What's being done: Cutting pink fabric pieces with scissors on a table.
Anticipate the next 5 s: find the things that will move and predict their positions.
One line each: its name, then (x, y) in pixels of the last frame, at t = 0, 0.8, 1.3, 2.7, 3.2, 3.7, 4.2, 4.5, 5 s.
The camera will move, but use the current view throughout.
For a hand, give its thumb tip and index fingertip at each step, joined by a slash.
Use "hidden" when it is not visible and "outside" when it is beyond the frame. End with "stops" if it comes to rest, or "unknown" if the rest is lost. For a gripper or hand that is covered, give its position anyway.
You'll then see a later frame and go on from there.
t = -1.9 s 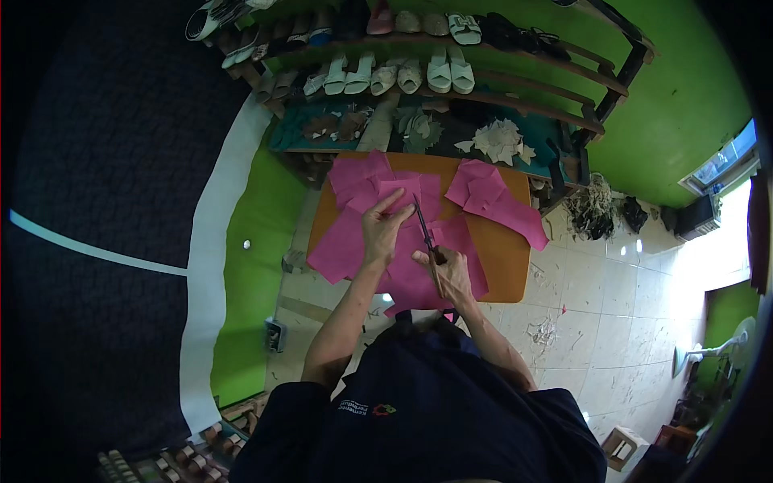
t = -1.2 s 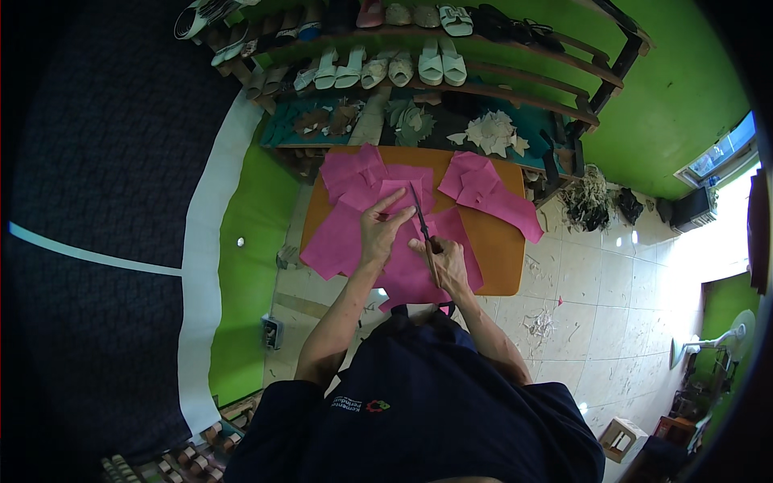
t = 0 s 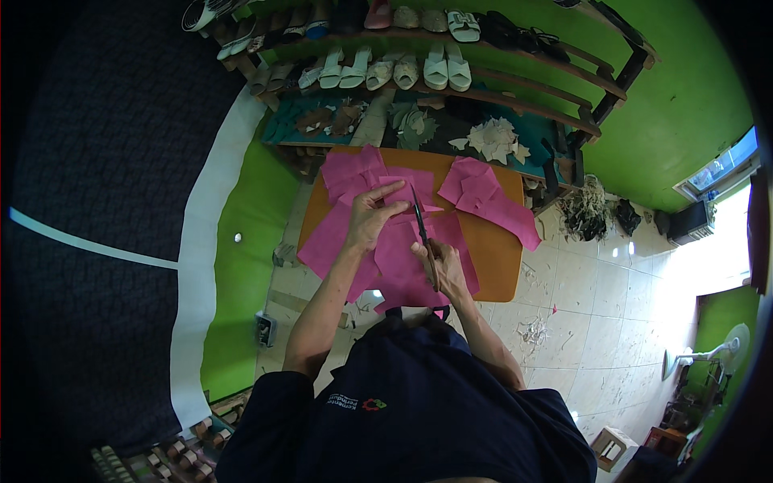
scissors: (424, 235) (425, 234) (423, 249) (478, 257) (474, 255) (490, 260) (485, 289) (483, 293) (501, 273)
large creased pink fabric sheet: (413, 263) (413, 263) (413, 263) (427, 266) (425, 267) (429, 268) (435, 282) (436, 284) (444, 259)
small pink fabric piece: (402, 202) (402, 201) (406, 224) hidden hidden hidden hidden hidden hidden
left hand: (406, 207)/(405, 184) (409, 211)/(406, 187) (406, 237)/(397, 208) (410, 278)/(409, 255) (402, 332)/(397, 329) (428, 306)/(447, 320) (387, 284)/(385, 277) (386, 290)/(384, 271) (382, 282)/(385, 265)
right hand: (412, 245)/(429, 264) (407, 247)/(430, 264) (410, 262)/(428, 276) (472, 270)/(482, 265) (471, 269)/(479, 270) (472, 276)/(480, 272) (472, 304)/(475, 305) (477, 305)/(478, 308) (490, 288)/(494, 291)

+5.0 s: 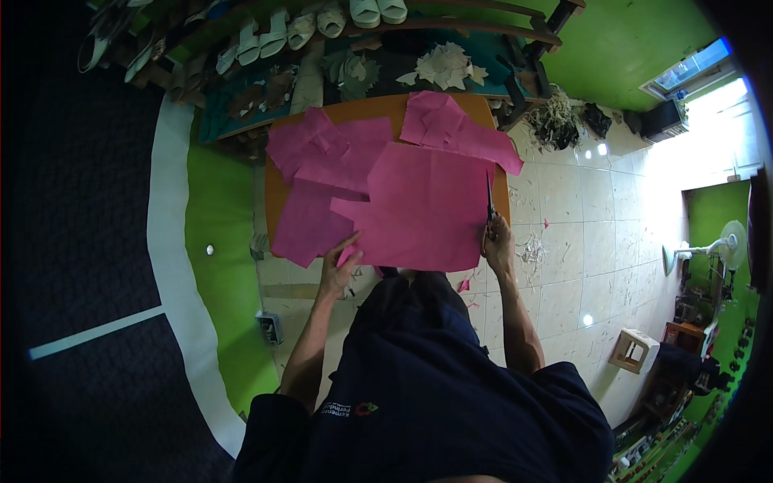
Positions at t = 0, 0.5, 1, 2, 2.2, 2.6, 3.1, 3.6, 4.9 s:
scissors: (490, 208) (444, 233) (445, 234) (436, 151) (437, 244) (424, 285) stops
large creased pink fabric sheet: (426, 208) (389, 212) (389, 213) (375, 187) (374, 189) (378, 191) (376, 190) (382, 190) (383, 191)
left hand: (367, 254)/(364, 233) (375, 254)/(348, 243) (369, 237)/(360, 226) (402, 254)/(399, 239) (405, 255)/(401, 239) (412, 260)/(409, 243) stops
right hand: (483, 227)/(488, 229) (423, 246)/(430, 246) (427, 252)/(435, 249) (447, 174)/(450, 167) (429, 257)/(438, 266) (417, 290)/(424, 309) (417, 294)/(425, 312) (420, 293)/(424, 310) (414, 285)/(421, 304)

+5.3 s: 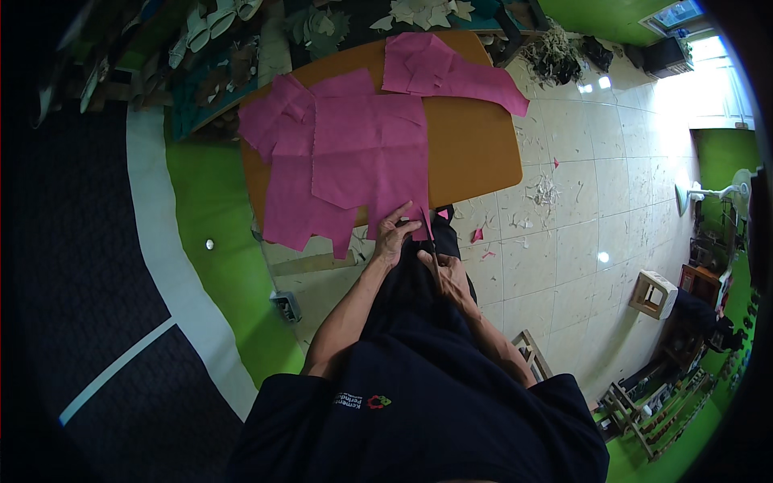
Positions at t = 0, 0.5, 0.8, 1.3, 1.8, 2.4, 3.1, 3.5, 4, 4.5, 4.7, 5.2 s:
scissors: (434, 251) (429, 246) (426, 242) (425, 245) (418, 241) (411, 241) (403, 234) (402, 233) (399, 234) (387, 224) stops
left hand: (419, 225)/(413, 202) (416, 220)/(405, 199) (412, 222)/(403, 201) (407, 225)/(397, 203) (400, 225)/(388, 206) (392, 227)/(380, 207) (383, 221)/(366, 201) (379, 221)/(362, 200) (368, 221)/(352, 201) (370, 222)/(349, 196) (368, 223)/(347, 195) (362, 220)/(344, 191)
right hand: (422, 253)/(432, 274) (419, 251)/(433, 273) (416, 247)/(431, 270) (416, 252)/(434, 275) (407, 247)/(422, 266) (406, 250)/(432, 270) (395, 241)/(421, 259) (396, 242)/(427, 257) (393, 245)/(424, 255) (386, 233)/(409, 245) (386, 234)/(412, 243) (383, 233)/(407, 231)

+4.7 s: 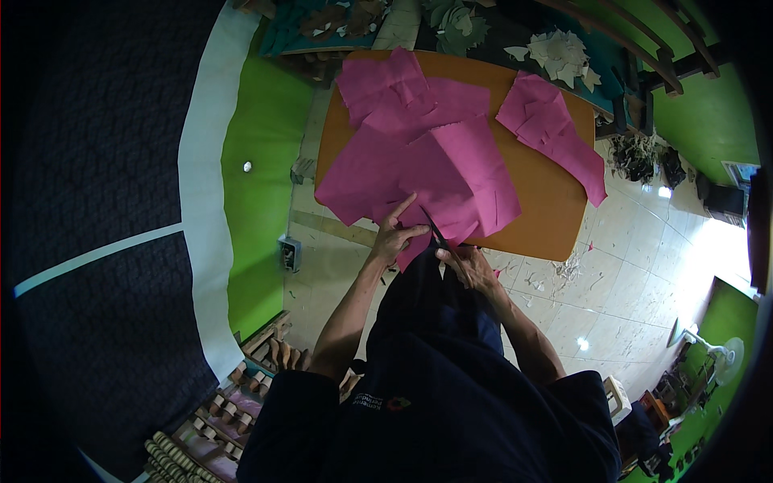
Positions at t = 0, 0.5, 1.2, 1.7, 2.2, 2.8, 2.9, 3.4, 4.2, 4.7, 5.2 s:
scissors: (441, 242) (446, 239) (444, 228) (443, 218) (443, 212) (440, 203) (441, 204) (444, 209) (463, 210) (482, 211) (499, 231)
curved pink fabric cutout: hidden hidden hidden hidden hidden (408, 196) (408, 196) (416, 194) (384, 187) (437, 214) (430, 155)
left hand: (427, 234)/(418, 197) (423, 229)/(417, 192) (420, 215)/(421, 180) (412, 192)/(406, 171) (412, 192)/(409, 174) (417, 197)/(416, 180) (417, 195)/(418, 179) (420, 192)/(421, 174) (362, 172)/(355, 166) (430, 219)/(435, 201) (451, 173)/(437, 136)
right hand: (438, 252)/(454, 269) (439, 252)/(456, 257) (438, 240)/(452, 253) (435, 232)/(450, 249) (432, 226)/(452, 239) (429, 221)/(448, 227) (429, 221)/(448, 227) (436, 215)/(446, 232) (453, 220)/(468, 243) (466, 220)/(466, 225) (482, 246)/(491, 245)

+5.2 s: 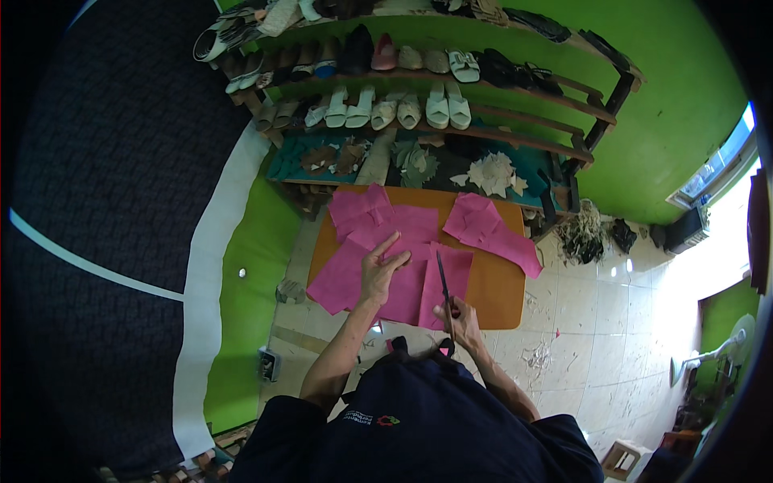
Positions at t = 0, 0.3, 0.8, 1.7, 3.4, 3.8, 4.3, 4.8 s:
scissors: (447, 298) (438, 304) (442, 283) stops
curved pink fabric cutout: (393, 245) (398, 207) (423, 224) (421, 223) (421, 222) (423, 218) (426, 217) (430, 219)
left hand: (406, 255)/(397, 234) (414, 243)/(399, 210) (423, 244)/(414, 212) (428, 246)/(417, 213) (427, 260)/(427, 221) (426, 258)/(429, 220) stops
right hand: (435, 308)/(444, 313) (427, 319)/(437, 314) (428, 293)/(443, 306) (428, 291)/(445, 302) (432, 302)/(452, 316) (432, 297)/(449, 311) (435, 295)/(451, 311) (435, 302)/(451, 314)

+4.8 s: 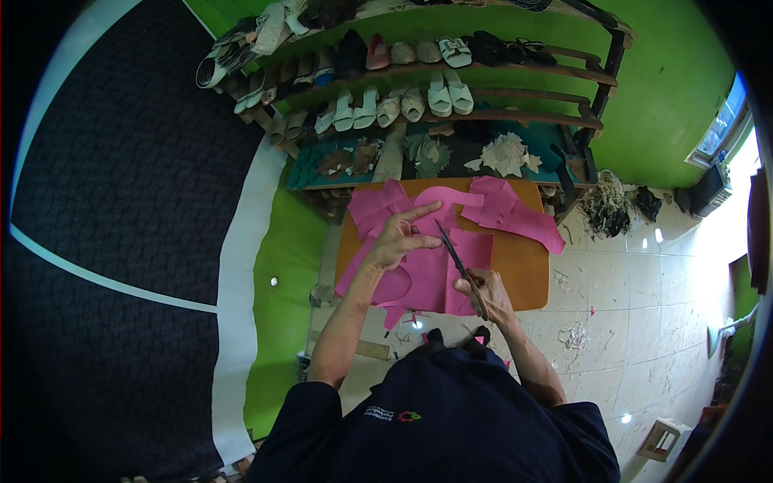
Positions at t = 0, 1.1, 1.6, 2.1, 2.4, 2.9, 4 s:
scissors: (460, 267) (462, 274) (461, 278) (464, 279) (466, 278) (462, 279) (492, 256)
curved pink fabric cutout: (436, 203) (448, 219) (454, 228) (453, 224) (454, 224) (444, 216) (438, 239)
left hand: (435, 246)/(440, 207) (435, 245)/(444, 218) (437, 252)/(449, 225) (438, 250)/(447, 222) (437, 251)/(445, 224) (435, 244)/(436, 214) (442, 265)/(429, 234)
right hand: (450, 283)/(471, 295) (455, 286)/(471, 300) (458, 283)/(466, 300) (459, 283)/(470, 299) (460, 283)/(471, 300) (459, 290)/(462, 302) (467, 268)/(475, 275)

